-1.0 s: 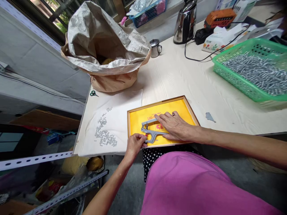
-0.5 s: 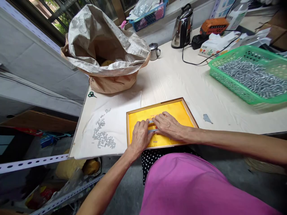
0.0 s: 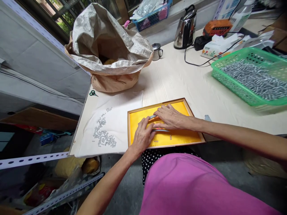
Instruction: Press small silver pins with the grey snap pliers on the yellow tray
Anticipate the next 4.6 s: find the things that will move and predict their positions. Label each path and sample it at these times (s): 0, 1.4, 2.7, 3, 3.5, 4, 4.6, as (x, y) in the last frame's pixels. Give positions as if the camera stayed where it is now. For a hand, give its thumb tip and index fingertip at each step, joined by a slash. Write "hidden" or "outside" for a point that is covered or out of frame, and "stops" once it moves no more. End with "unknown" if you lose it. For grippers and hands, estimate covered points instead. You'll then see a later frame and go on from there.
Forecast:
left hand: (155, 131)/(155, 125) (110, 138)/(113, 140) (147, 139)/(146, 142) (147, 141)/(146, 144) (147, 140)/(147, 143) (149, 139)/(146, 133) (153, 129)/(152, 124)
right hand: (154, 125)/(157, 118) (163, 112)/(165, 113) (158, 116)/(160, 116) (157, 117)/(159, 117) (159, 138)/(154, 117) (160, 134)/(153, 120) (157, 124)/(155, 125)

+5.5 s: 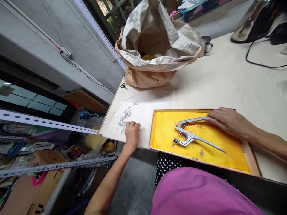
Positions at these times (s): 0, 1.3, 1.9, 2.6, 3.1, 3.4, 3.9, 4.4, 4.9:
grey snap pliers: (188, 134) (181, 135) (180, 139) (181, 139) (180, 133) (181, 132) (183, 132) (186, 134) (185, 130)
left hand: (141, 126)/(143, 127) (172, 137)/(170, 139) (169, 141)/(169, 144) (180, 145)/(181, 128) (182, 135)/(178, 131) (182, 136)/(181, 123) (168, 131)/(167, 129) (133, 132)/(133, 133) (171, 127)/(170, 128)
right hand: (205, 121)/(210, 122) (195, 120)/(198, 121) (190, 147)/(185, 123) (192, 144)/(184, 127) (187, 133)/(187, 134) (184, 135)/(189, 126) (203, 117)/(205, 119) (205, 120)/(208, 122) (205, 116)/(206, 117)

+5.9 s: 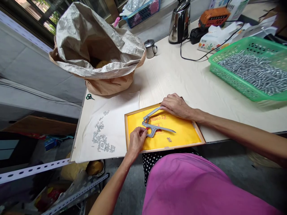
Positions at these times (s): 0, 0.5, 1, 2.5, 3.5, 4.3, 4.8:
grey snap pliers: (153, 126) (153, 126) (152, 127) (153, 129) (152, 134) (151, 129) (150, 126)
small silver pin: (147, 130) (143, 130) (143, 132) (145, 135) (144, 138) hidden hidden
left hand: (146, 131)/(146, 132) (141, 130)/(142, 131) (141, 131)/(143, 130) (146, 134)/(145, 137) (144, 137)/(144, 139) (152, 129)/(149, 116) (152, 126)/(149, 119)
right hand: (160, 109)/(162, 108) (160, 110)/(163, 109) (161, 110)/(163, 110) (161, 113)/(163, 113) (163, 140)/(159, 117) (157, 126)/(151, 115) (154, 124)/(156, 119)

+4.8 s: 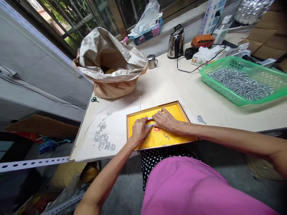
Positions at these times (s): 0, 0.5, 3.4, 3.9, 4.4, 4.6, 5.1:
grey snap pliers: (150, 124) (149, 126) (163, 130) (158, 131) (158, 124) stops
small silver pin: hidden hidden (143, 133) (147, 129) (150, 129) stops
left hand: (151, 126)/(149, 120) (161, 132)/(160, 131) (146, 135)/(141, 131) (149, 128)/(146, 128) (153, 128)/(150, 130) (154, 128)/(150, 130) (156, 130)/(150, 133)
right hand: (153, 124)/(155, 120) (159, 113)/(159, 113) unknown

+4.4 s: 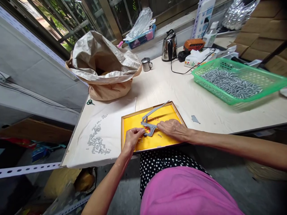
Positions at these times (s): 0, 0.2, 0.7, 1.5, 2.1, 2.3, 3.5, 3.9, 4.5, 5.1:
grey snap pliers: (152, 125) (151, 125) (152, 126) (152, 126) (153, 126) (152, 126) (149, 126) (147, 130) (149, 128) (149, 128)
left hand: (147, 129)/(144, 131) (148, 129)/(145, 132) (151, 131)/(144, 135) (152, 132)/(145, 135) (149, 132)/(144, 136) (150, 131)/(146, 128) (160, 131)/(159, 131) (110, 143)/(113, 144) (109, 148)/(111, 151) (145, 133)/(143, 135)
right hand: (161, 128)/(160, 130) (161, 127)/(160, 129) (157, 125)/(158, 120) (159, 110)/(158, 111) (160, 128)/(157, 115) (160, 127)/(155, 118) (159, 112)/(160, 114) (159, 130)/(162, 128) (160, 127)/(162, 128) (161, 128)/(160, 131)

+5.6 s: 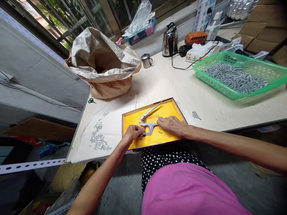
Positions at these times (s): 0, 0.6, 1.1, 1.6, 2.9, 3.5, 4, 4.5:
grey snap pliers: (150, 124) (150, 124) (155, 123) (155, 126) (150, 128) (148, 127) (150, 125) (150, 126)
small silver pin: hidden hidden hidden hidden hidden (117, 131) (144, 130) (144, 132)
left hand: (148, 130)/(143, 133) (146, 130)/(143, 132) (156, 129)/(153, 120) (158, 127)/(155, 122) (102, 138)/(103, 139) (116, 132)/(118, 132) (143, 130)/(144, 132) (145, 131)/(143, 134)
right hand: (161, 125)/(160, 126) (157, 126)/(155, 112) (161, 127)/(156, 118) (161, 127)/(161, 121) (158, 131)/(162, 129) (157, 128)/(158, 130) (159, 127)/(160, 129) (156, 130)/(153, 113)

